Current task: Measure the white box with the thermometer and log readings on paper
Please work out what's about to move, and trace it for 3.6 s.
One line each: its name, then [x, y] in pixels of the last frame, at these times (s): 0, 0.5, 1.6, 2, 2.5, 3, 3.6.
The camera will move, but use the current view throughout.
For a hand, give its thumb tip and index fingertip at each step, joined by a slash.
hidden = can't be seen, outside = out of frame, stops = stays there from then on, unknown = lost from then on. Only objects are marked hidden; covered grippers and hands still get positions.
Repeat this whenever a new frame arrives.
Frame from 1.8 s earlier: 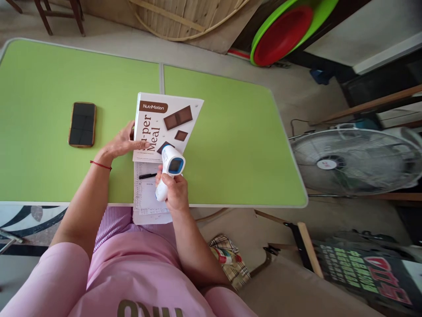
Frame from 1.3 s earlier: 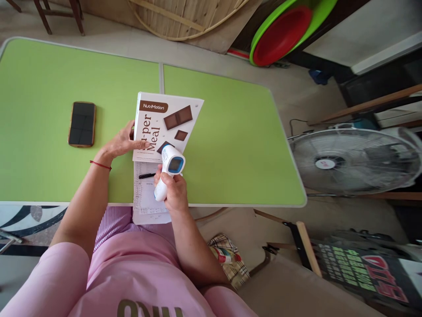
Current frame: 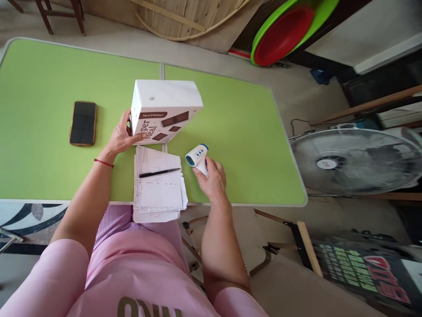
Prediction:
black pen: [160, 172] [159, 174] [169, 171] [169, 171] [168, 170] [170, 171] [173, 170]
left hand: [149, 136]/[138, 109] [144, 162]/[131, 118] stops
right hand: [192, 166]/[199, 158] [168, 172]/[163, 170] [148, 165]/[153, 168] [148, 166]/[152, 168] [150, 165]/[153, 168] [151, 165]/[154, 168] [155, 164]/[158, 169]

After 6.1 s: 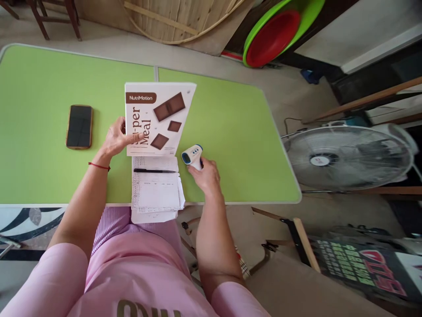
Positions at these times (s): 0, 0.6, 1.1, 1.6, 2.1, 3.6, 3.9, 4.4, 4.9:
white Super Meal box: hidden [159, 128] [161, 128] [161, 127] [160, 127] [162, 116] stops
white and blue infrared thermometer: [194, 159] [167, 171] [167, 170] [167, 170] [166, 169] [196, 163] stops
black pen: [155, 171] [155, 171] [155, 171] [155, 171] [155, 171] [155, 171] [165, 163] [169, 175] [165, 175]
right hand: [188, 166]/[194, 161] [154, 175]/[155, 176] [155, 171]/[154, 171] [156, 171]/[155, 171] [153, 172]/[154, 173] [168, 172]/[163, 167] [167, 168]/[167, 168] [149, 169]/[151, 171] [148, 169]/[149, 172]

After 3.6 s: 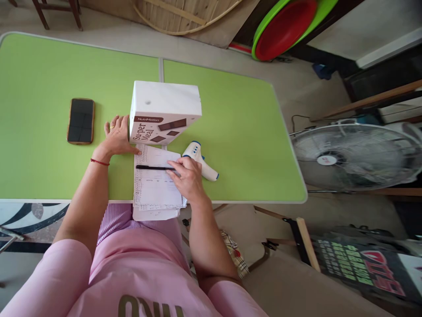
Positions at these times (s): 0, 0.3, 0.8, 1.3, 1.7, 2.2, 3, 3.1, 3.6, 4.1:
black pen: [157, 168] [168, 159] [173, 172] stops
left hand: [141, 156]/[135, 117] [145, 162]/[135, 117] stops
right hand: [170, 169]/[165, 163] [169, 165]/[169, 165] [151, 165]/[153, 168] [150, 165]/[151, 169] [150, 166]/[152, 170] [149, 166]/[153, 169] [150, 165]/[154, 170] stops

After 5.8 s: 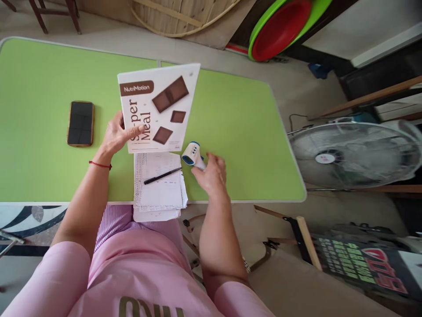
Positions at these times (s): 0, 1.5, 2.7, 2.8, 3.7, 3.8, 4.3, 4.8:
white Super Meal box: [158, 107] [164, 129] [163, 128] [162, 128] [161, 111] [161, 111] [167, 109] [167, 109]
white and blue infrared thermometer: [196, 158] [166, 173] hidden hidden [195, 157] stops
black pen: [163, 175] [163, 175] [163, 175] [163, 175] [163, 175] [163, 175] [203, 171] [171, 176]
left hand: [145, 130]/[135, 118] [153, 154]/[151, 134] [150, 152]/[146, 134] [149, 151]/[144, 134] [146, 137]/[135, 108] [145, 144]/[132, 110] [146, 164]/[132, 118] [146, 165]/[132, 119]
right hand: [194, 168]/[200, 155] [154, 176]/[153, 175] [168, 183]/[161, 184] [170, 182]/[163, 181] [190, 165]/[188, 157] [181, 168]/[175, 163] [169, 165]/[170, 166] [149, 169]/[152, 173]

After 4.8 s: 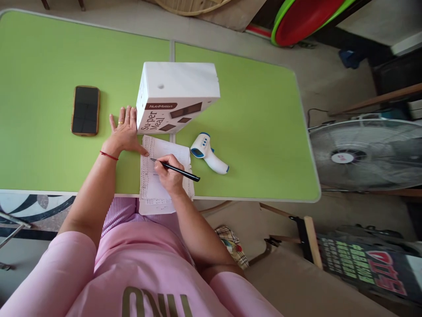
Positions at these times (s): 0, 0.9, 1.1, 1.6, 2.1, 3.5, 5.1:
left hand: [151, 157]/[138, 107] [151, 157]/[138, 107] [151, 157]/[138, 107] [151, 156]/[138, 108] [151, 157]/[137, 107] [151, 157]/[138, 107] [157, 127]/[144, 90]
right hand: [154, 161]/[157, 165] [155, 161]/[158, 165] [154, 161]/[157, 165] [155, 162]/[158, 165] [155, 161]/[158, 165] [157, 161]/[159, 165] [186, 162]/[184, 149]

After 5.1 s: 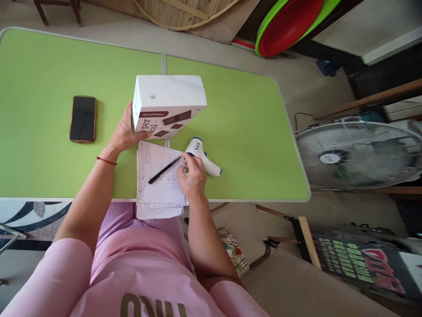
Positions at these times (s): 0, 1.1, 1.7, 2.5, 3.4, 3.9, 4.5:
white Super Meal box: [167, 107] hidden [166, 117] [167, 117] [167, 114] [160, 103] [165, 105]
white and blue infrared thermometer: [201, 156] [176, 166] [169, 161] [169, 161] [200, 156] [204, 160] [204, 160]
black pen: [166, 169] [153, 179] stops
right hand: [182, 166]/[180, 154] [167, 169]/[162, 164] [157, 164]/[155, 161] [156, 165]/[157, 168] [194, 163]/[200, 153] [145, 247]/[145, 212] [172, 170]/[162, 166]

